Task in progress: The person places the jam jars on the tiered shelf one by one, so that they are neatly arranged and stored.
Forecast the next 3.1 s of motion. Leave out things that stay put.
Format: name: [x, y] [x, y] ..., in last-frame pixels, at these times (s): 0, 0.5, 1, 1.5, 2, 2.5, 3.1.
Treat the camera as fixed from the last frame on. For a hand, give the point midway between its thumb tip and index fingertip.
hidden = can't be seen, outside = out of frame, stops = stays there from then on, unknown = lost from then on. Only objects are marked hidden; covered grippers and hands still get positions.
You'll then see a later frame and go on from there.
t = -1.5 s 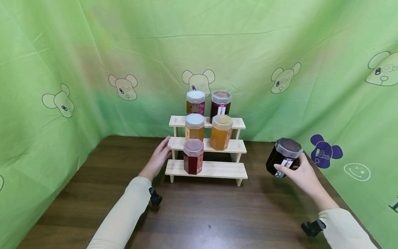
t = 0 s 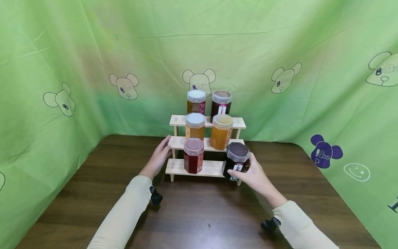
dark blueberry jam jar: [236, 161] [225, 160] [222, 159] [223, 159] [223, 158] [223, 157] hidden
right hand: [246, 162] [235, 160] stops

